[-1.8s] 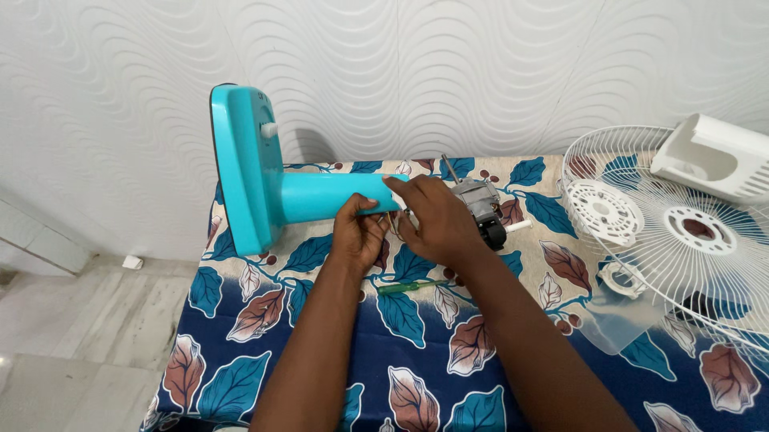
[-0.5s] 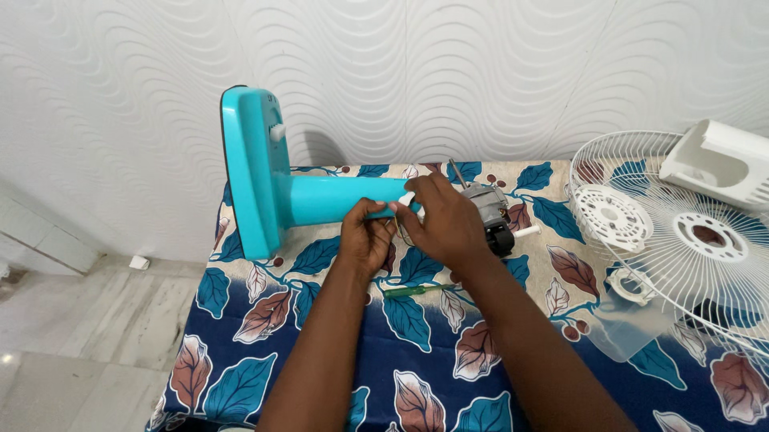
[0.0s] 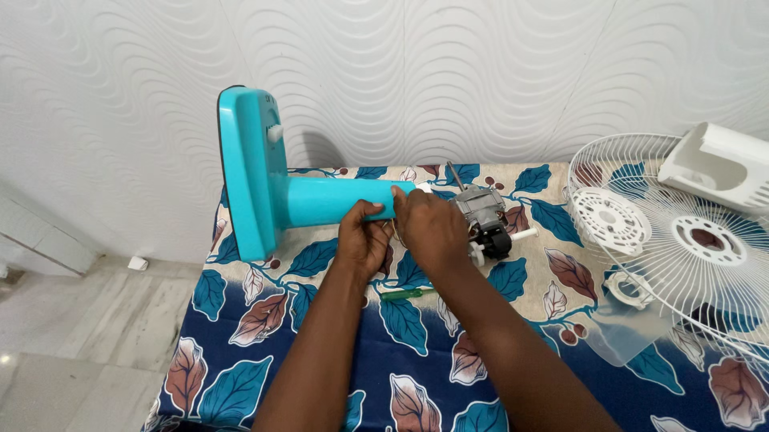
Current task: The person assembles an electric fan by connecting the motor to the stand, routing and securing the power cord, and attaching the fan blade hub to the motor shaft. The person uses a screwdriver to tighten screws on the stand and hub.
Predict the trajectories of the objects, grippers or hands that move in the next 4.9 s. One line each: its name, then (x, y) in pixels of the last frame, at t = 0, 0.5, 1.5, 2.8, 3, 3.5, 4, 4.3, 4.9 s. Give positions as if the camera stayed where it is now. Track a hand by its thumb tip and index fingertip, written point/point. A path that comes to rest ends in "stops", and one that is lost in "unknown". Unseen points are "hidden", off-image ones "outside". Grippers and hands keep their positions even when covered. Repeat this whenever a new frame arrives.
right hand: (395, 193)/(414, 211) (400, 193)/(414, 194) (410, 198)/(397, 220) (391, 211)/(413, 203) (390, 207)/(412, 214) (397, 199)/(412, 204) (403, 197)/(396, 229) (397, 195)/(410, 217) (393, 200)/(403, 226)

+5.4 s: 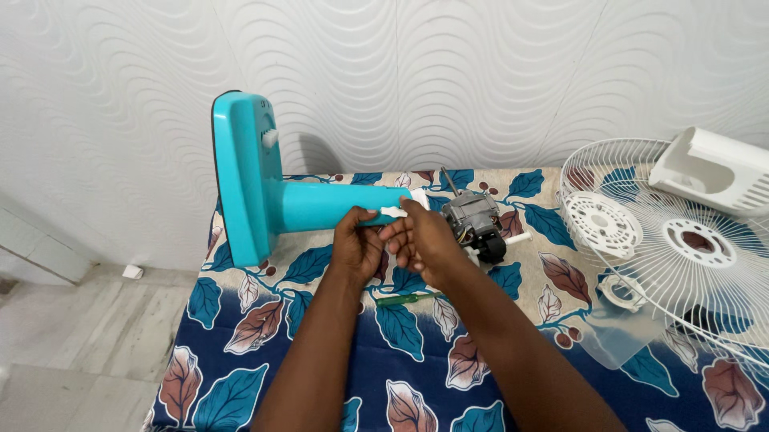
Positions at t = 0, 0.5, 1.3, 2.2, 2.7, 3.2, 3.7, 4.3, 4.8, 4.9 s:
left hand: (369, 211)/(373, 205) (372, 209)/(370, 205) (374, 210)/(370, 201) (367, 193)/(372, 188) (371, 196)/(377, 192) (373, 196)/(374, 192) (361, 206)/(366, 181) (353, 199)/(363, 183) (361, 194)/(362, 188) (359, 200)/(359, 188)
right hand: (404, 202)/(390, 237) (385, 214)/(416, 223) (459, 178)/(485, 179) (468, 190)/(479, 176) (479, 203)/(477, 185) (486, 207)/(482, 187) (484, 211)/(489, 188) (475, 212)/(489, 182) (472, 206)/(488, 183) (479, 201)/(495, 183)

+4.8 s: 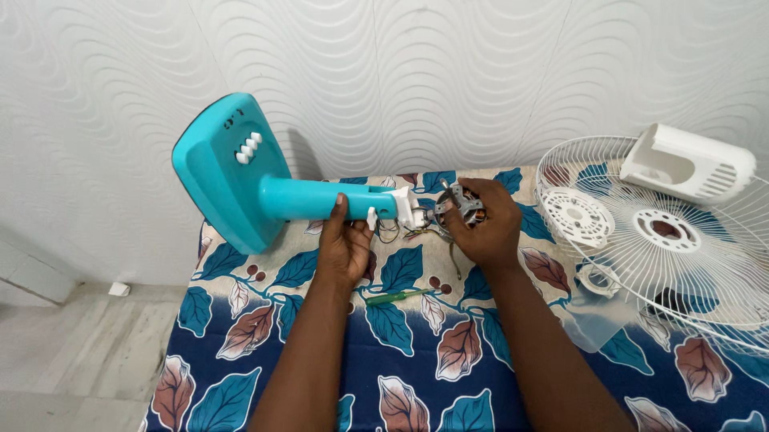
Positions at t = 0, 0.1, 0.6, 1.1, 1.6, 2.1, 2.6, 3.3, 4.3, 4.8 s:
round white perforated motor cover: (577, 216) (577, 216) (577, 216) (577, 216) (577, 216) (577, 216) (577, 216) (577, 216) (577, 216) (563, 206)
left hand: (341, 198)/(342, 193) (340, 204)/(339, 193) (337, 202)/(346, 195) (348, 200)/(347, 198) (344, 199)/(347, 198) (329, 202)/(334, 192) (325, 193)/(351, 227) (457, 233)/(442, 211) (469, 256)/(450, 197) (470, 257)/(451, 197)
right hand: (447, 205)/(461, 183) (453, 200)/(467, 182) (462, 202)/(471, 189) (464, 203)/(470, 193) (467, 203)/(469, 193) (473, 191)/(464, 191) (473, 196)/(463, 191) (486, 196)/(473, 187) (511, 186)/(515, 176) (553, 220)/(572, 208)

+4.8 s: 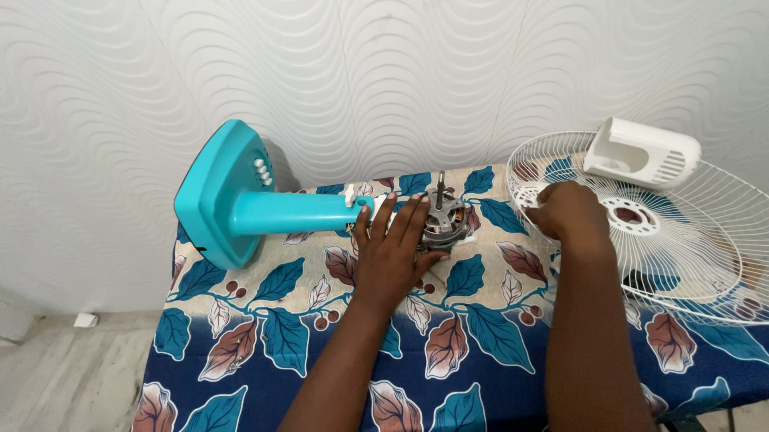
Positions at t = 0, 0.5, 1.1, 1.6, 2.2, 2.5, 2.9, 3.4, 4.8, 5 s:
grey metal fan motor: (443, 220) (444, 221) (437, 224) (418, 237) (420, 239) (427, 242) (436, 245) stops
round white perforated motor cover: (532, 202) (558, 179) (457, 164) (449, 173) (425, 196) (430, 203) stops
left hand: (448, 257)/(425, 200) (447, 256)/(424, 201) (442, 258)/(419, 201) (430, 254)/(410, 208) (417, 239)/(386, 199) (433, 252)/(392, 198) (436, 250)/(404, 201) (439, 249)/(405, 206) (399, 233)/(405, 204) (398, 233)/(404, 203)
right hand: (524, 216)/(541, 203) (550, 196)/(572, 182) (468, 176)/(506, 156) (425, 209)/(416, 198) (408, 225)/(409, 196) (430, 218)/(452, 177) (458, 203)/(457, 184) (459, 208)/(461, 188) stops

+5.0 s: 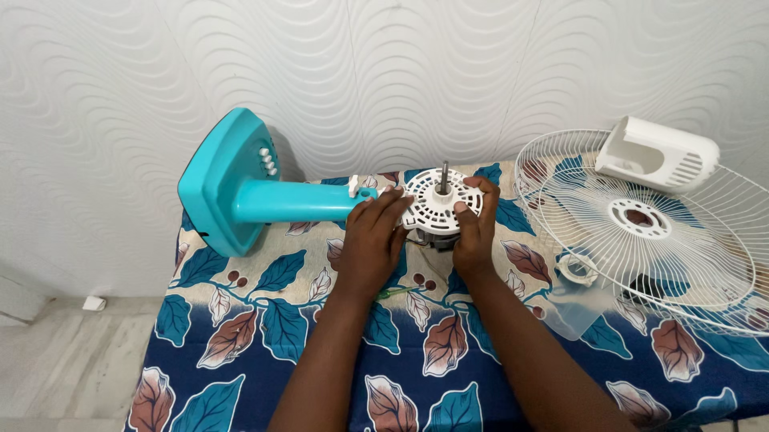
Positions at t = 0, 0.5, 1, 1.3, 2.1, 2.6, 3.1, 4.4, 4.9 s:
left hand: (403, 228)/(410, 197) (393, 257)/(389, 229) (276, 307)/(269, 298) (274, 319)/(267, 315) (441, 203)/(432, 193) (436, 207)/(428, 197) (429, 197)/(422, 187) stops

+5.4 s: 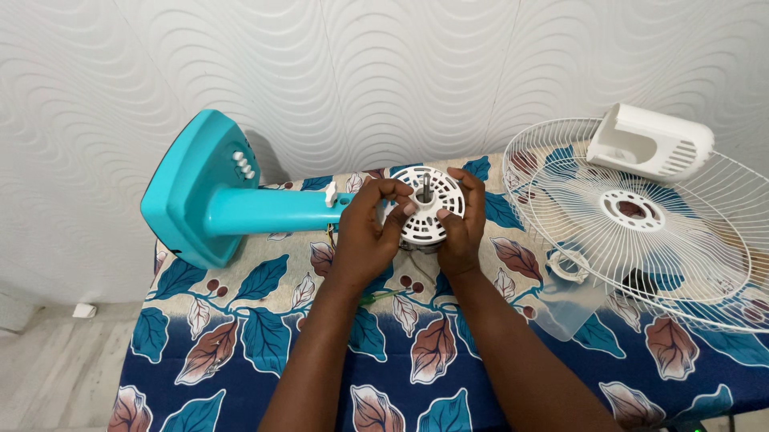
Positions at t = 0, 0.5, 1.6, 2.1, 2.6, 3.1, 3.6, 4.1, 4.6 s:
left hand: (414, 206)/(407, 192) (416, 204)/(414, 189) (439, 216)/(433, 205) (435, 213)/(436, 199) (430, 213)/(430, 199) (430, 214)/(430, 199) (433, 252)/(421, 206) (426, 244)/(419, 211) (426, 242)/(420, 212)
right hand: (444, 218)/(451, 172) (426, 243)/(446, 165) (423, 249)/(438, 186) (425, 247)/(440, 187) (431, 244)/(439, 188) (434, 238)/(448, 166) (436, 239)/(444, 167) (443, 223)/(452, 199) (433, 229)/(435, 216)

